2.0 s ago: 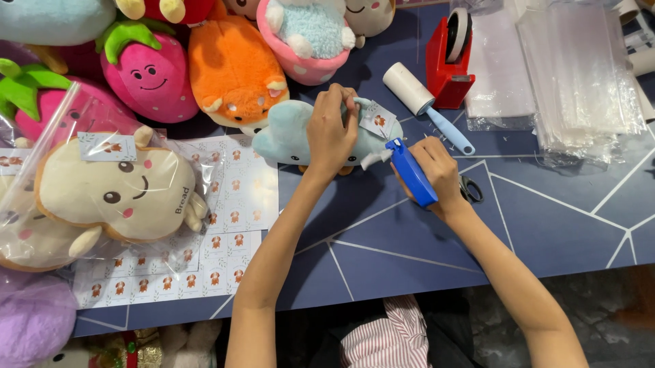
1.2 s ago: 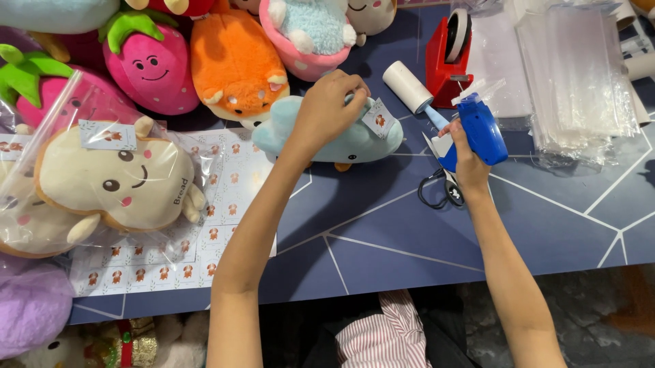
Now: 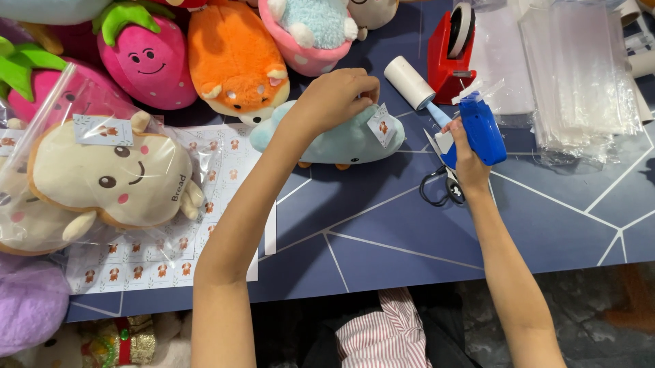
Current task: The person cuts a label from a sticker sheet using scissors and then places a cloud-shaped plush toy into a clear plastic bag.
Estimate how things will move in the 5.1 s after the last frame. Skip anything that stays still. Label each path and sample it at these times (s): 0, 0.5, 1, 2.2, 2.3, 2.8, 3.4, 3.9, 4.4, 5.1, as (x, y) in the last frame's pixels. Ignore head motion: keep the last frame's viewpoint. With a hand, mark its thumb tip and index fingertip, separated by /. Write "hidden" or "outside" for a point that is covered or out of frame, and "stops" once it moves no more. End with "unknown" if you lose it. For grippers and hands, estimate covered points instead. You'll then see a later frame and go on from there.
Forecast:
blue tagging gun: (479, 131) (476, 132) (477, 133) (496, 161) (493, 161) (492, 154) stops
small printed paper label: (383, 126) (381, 123) (382, 124) (381, 128) (380, 129) (381, 133) (377, 135) stops
left hand: (365, 99)/(367, 106) (352, 97)/(359, 103) (343, 98)/(360, 100) (350, 98)/(355, 100) (350, 99)/(355, 101) (361, 100)/(364, 105) (357, 104)/(364, 106) (360, 103)/(363, 106) stops
right hand: (453, 122)/(449, 129) (453, 123)/(448, 132) (451, 123)/(448, 130) (501, 136)/(518, 141) (498, 137)/(515, 140) (432, 113)/(424, 106) (375, 110)/(368, 107) (368, 114)/(369, 117) (373, 113)/(364, 116) (371, 111)/(360, 115)

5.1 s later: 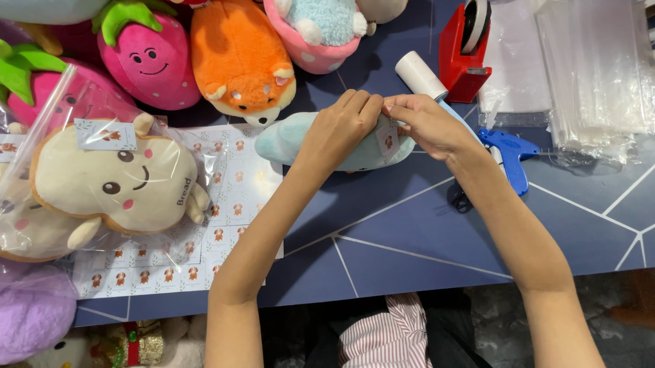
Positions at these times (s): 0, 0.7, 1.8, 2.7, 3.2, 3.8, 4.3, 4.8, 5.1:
light blue cloud plush toy: (336, 140) (335, 139) (336, 138) (337, 138) (336, 136) (335, 120) (336, 116) (373, 97) (362, 93)
small printed paper label: (388, 138) (389, 138) (391, 137) (384, 141) (383, 136) (380, 104) (377, 91) (419, 71) (407, 70)
left hand: (374, 107)/(371, 109) (377, 102)/(371, 110) (394, 135)/(380, 110) (383, 134)/(383, 118) (384, 123)/(383, 110) (357, 88)/(354, 77) (292, 105)/(285, 82) (331, 82)/(329, 63) (321, 77)/(310, 58)
right hand: (383, 113)/(370, 116) (387, 105)/(372, 109) (389, 111)/(380, 107) (386, 108)/(389, 111) (385, 104)/(384, 105) (374, 133)/(382, 94) (386, 129)/(398, 93) (432, 109)/(449, 81) (413, 105)/(433, 81)

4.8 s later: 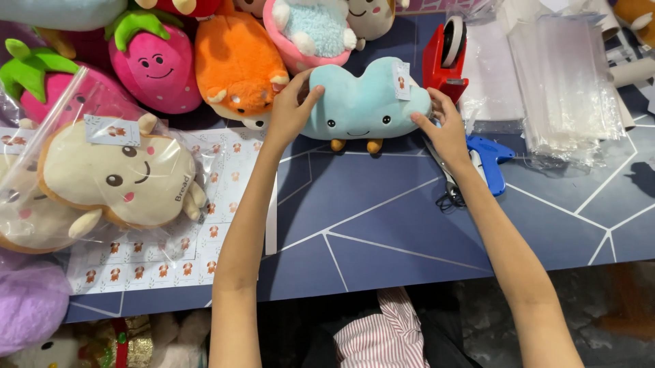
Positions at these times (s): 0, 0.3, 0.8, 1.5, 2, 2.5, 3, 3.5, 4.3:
light blue cloud plush toy: (360, 104) (350, 101) (344, 99) (343, 97) stops
small printed paper label: (401, 81) (391, 80) (380, 74) (374, 62) stops
left hand: (321, 86)/(319, 71) (312, 82)/(302, 66) (297, 90)/(291, 75) (298, 91)/(293, 68) (300, 88)/(296, 64) (365, 138)/(381, 125) (367, 145)/(384, 130) stops
right hand: (413, 113)/(427, 89) (396, 110)/(414, 89) (399, 118)/(410, 90) (554, 105)/(580, 94) (574, 109)/(577, 101) (563, 108)/(567, 99) (565, 105)/(574, 93) (562, 106)/(572, 95) (564, 104)/(568, 94)

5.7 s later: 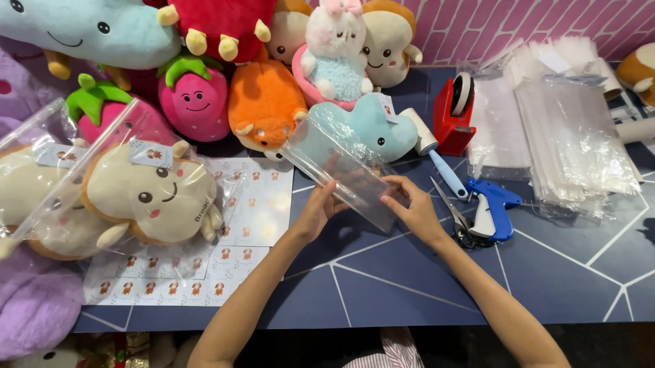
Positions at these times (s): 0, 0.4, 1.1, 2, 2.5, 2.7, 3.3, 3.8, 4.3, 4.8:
clear plastic bag: (343, 172) (352, 173) (356, 153) (358, 149) (364, 151) (364, 148) (362, 146) (347, 139) stops
left hand: (336, 177)/(340, 153) (342, 187)/(325, 157) (318, 170)/(299, 144) (278, 157)/(262, 139) (278, 154)/(277, 151) (277, 152)/(279, 147) (275, 152)/(276, 147) (261, 148)/(262, 142) stops
right hand: (380, 199)/(382, 179) (389, 197)/(384, 192) (423, 176)/(404, 172) (445, 165)/(459, 138) (443, 162)/(444, 166) (450, 158)/(446, 163) (448, 155)/(449, 155) (426, 141)/(426, 138) (425, 136)/(425, 133) (431, 135)/(430, 133)

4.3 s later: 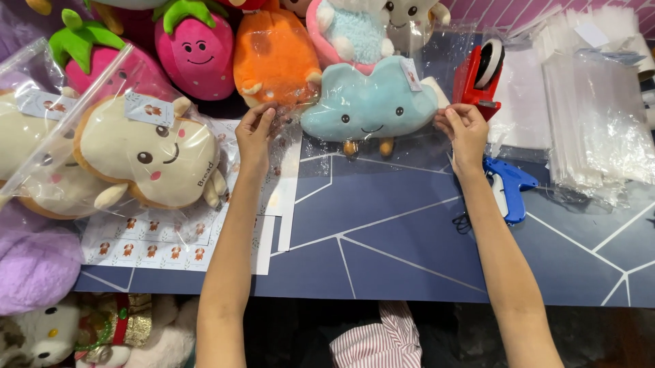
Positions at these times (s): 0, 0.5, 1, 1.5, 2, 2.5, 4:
clear plastic bag: (363, 104) (362, 105) (367, 105) (364, 121) (372, 139) (367, 164) (410, 125)
left hand: (271, 109)/(273, 104) (272, 109)/(275, 104) (274, 111)/(267, 101) (272, 116)/(255, 103) (300, 120)/(297, 80) (235, 66)/(306, 58) (334, 108)/(334, 77)
right hand: (448, 109)/(448, 105) (455, 108)/(454, 106) (458, 110)/(457, 108) (449, 120)/(461, 96) (436, 117)/(449, 75) (448, 100)/(444, 105) (504, 103)/(497, 90)

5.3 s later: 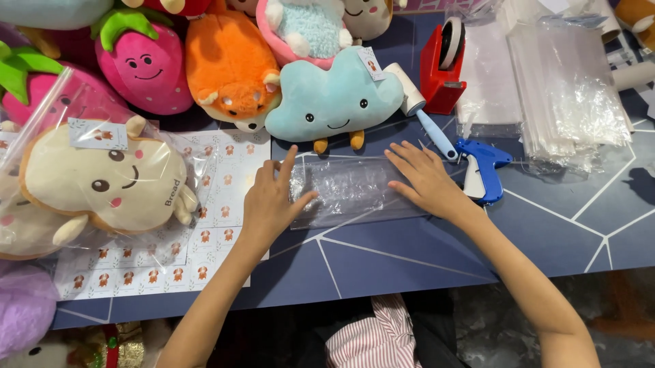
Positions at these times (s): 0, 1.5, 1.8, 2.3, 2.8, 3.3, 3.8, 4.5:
clear plastic bag: (353, 190) (521, 62) (557, 74) (561, 88) (565, 83) (581, 88) (565, 85) (571, 74)
left hand: (316, 193)/(294, 147) (382, 170)/(388, 155) (382, 170)/(389, 154) (384, 168)/(391, 152) (383, 168)/(391, 153) (457, 130)/(476, 114) (551, 150)/(577, 114) (553, 147)/(579, 94)
right hand: (389, 184)/(385, 155) (517, 87)/(527, 77) (508, 85)/(540, 45) (545, 100)/(574, 90) (602, 90)/(604, 88) outside (598, 115)/(610, 111) (646, 101)/(629, 87)

